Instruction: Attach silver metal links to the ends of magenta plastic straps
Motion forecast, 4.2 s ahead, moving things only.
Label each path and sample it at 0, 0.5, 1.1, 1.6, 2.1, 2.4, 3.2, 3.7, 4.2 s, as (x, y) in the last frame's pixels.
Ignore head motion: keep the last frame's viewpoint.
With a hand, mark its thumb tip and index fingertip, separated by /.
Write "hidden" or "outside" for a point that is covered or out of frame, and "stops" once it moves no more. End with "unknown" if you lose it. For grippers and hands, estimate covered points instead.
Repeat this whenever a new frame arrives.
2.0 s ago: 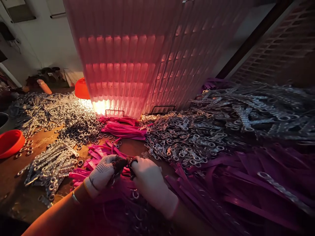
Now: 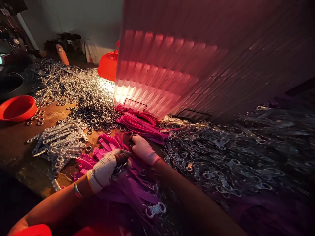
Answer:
magenta plastic strap: hidden hidden hidden hidden hidden (139, 128) (138, 153) (135, 172) (138, 175)
silver metal link: (130, 141) (145, 163) (148, 166) (157, 159) (152, 152) (147, 140) (155, 172) (154, 149) (154, 155)
left hand: (128, 154)/(132, 158) (141, 167)/(139, 171) (150, 170)/(145, 173) (157, 164)/(150, 167) (151, 149)/(145, 153) (136, 140)/(136, 142) (130, 136)/(130, 137) (148, 148)/(142, 151) (151, 155)/(144, 162)
right hand: (132, 145)/(128, 143) (145, 171)/(136, 154) (156, 177)/(146, 157) (159, 167)/(149, 157) (154, 160)/(152, 162) (149, 141)/(145, 142) (153, 181)/(150, 185) (166, 161)/(153, 156) (164, 168)/(157, 165)

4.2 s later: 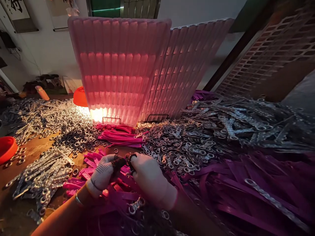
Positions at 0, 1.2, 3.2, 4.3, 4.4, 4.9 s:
magenta plastic strap: (118, 180) (119, 160) hidden hidden hidden hidden
magenta plastic strap: hidden hidden hidden (118, 141) (117, 142) (120, 175)
silver metal link: (127, 159) (139, 166) hidden hidden hidden hidden
silver metal link: hidden hidden (133, 176) hidden hidden (138, 196)
left hand: (124, 159)/(121, 167) (108, 159)/(107, 157) (131, 179)/(130, 182) (115, 160)/(116, 161) (116, 159)/(117, 161) (107, 152)/(109, 150)
right hand: (137, 167)/(133, 167) (143, 170)/(140, 171) (137, 181)/(133, 182) (133, 148)/(132, 148) (131, 149)/(131, 151) (134, 196)/(144, 211)

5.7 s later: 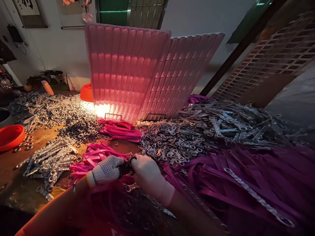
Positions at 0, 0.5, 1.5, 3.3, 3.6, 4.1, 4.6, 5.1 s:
magenta plastic strap: (117, 187) (117, 189) (111, 162) hidden hidden hidden hidden hidden
silver metal link: hidden hidden (144, 145) (132, 165) (131, 165) (130, 166) (127, 150) (121, 161)
left hand: (129, 170)/(126, 176) (130, 166)/(133, 169) (114, 147)/(118, 149) (127, 162)/(129, 167) (126, 171)/(129, 168) (122, 173)/(129, 160) (114, 156)/(121, 153) (117, 165)/(120, 169)
right hand: (139, 167)/(134, 168) (141, 171)/(135, 169) (148, 150)/(147, 151) (137, 174)/(126, 159) (132, 169)/(129, 158) (129, 167)/(126, 163) (129, 152)/(129, 153) (124, 165)/(120, 160)

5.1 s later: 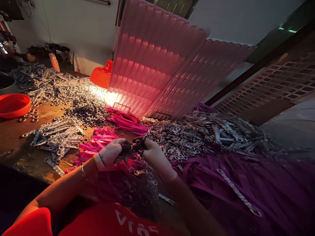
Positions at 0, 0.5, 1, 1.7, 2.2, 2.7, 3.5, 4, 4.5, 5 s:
magenta plastic strap: hidden hidden hidden hidden (133, 121) (129, 133) (122, 154) (121, 160) (123, 141) (114, 140)
silver metal link: (135, 144) (137, 146) (138, 147) (139, 152) (149, 148) (152, 144) (139, 142) (137, 147) (142, 145) (138, 148)
left hand: (131, 147)/(133, 151) (135, 148)/(132, 153) (135, 156)/(135, 149) (138, 154)/(134, 156) (142, 132)/(143, 134) unknown
right hand: (137, 148)/(132, 144) (138, 147)/(133, 143) (140, 154)/(134, 143) (145, 160)/(144, 161) (150, 147)/(150, 152) (154, 147)/(148, 139) (148, 150)/(143, 148) (142, 154)/(140, 152) (152, 150)/(149, 148) (157, 148)/(153, 146)

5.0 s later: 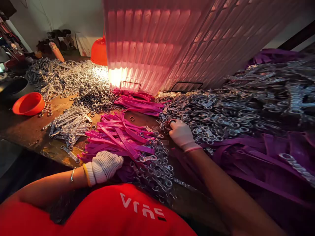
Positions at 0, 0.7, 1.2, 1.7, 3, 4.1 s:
magenta plastic strap: hidden hidden hidden (136, 101) (144, 124) (134, 146)
silver metal link: (167, 125) (146, 149) (156, 135) (163, 125) (156, 140) (152, 132)
left hand: (115, 164)/(116, 166) (140, 151)/(140, 157) (150, 135)/(148, 137) (159, 106)/(160, 106) (138, 111)/(145, 112) (148, 137)/(148, 142)
right hand: (173, 129)/(169, 126) (149, 156)/(139, 142) (157, 144)/(155, 145) (164, 124)/(159, 128) (147, 140)/(143, 147) (163, 143)/(156, 142)

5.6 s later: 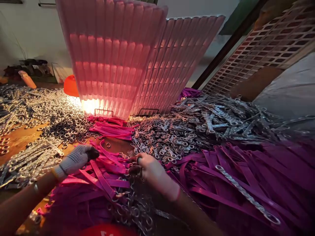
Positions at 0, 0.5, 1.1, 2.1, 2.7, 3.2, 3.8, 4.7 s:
magenta plastic strap: hidden hidden hidden hidden (112, 131) (103, 180) (101, 191) (102, 190)
silver metal link: hidden (144, 146) (118, 165) (133, 152) (134, 148) (117, 169) (112, 174) (114, 177)
left hand: (101, 155)/(100, 155) (108, 155)/(112, 155) (116, 163)/(113, 172) (125, 145)/(127, 149) (124, 136)/(124, 140) (114, 166)/(112, 173) (103, 183)/(109, 183) (99, 174)/(104, 177)
right hand: (141, 164)/(137, 162) (148, 151)/(142, 148) (123, 164)/(120, 164) (132, 157)/(131, 162) (139, 156)/(131, 152) (129, 178)/(122, 179) (120, 178)/(116, 183) (125, 183)/(121, 186)

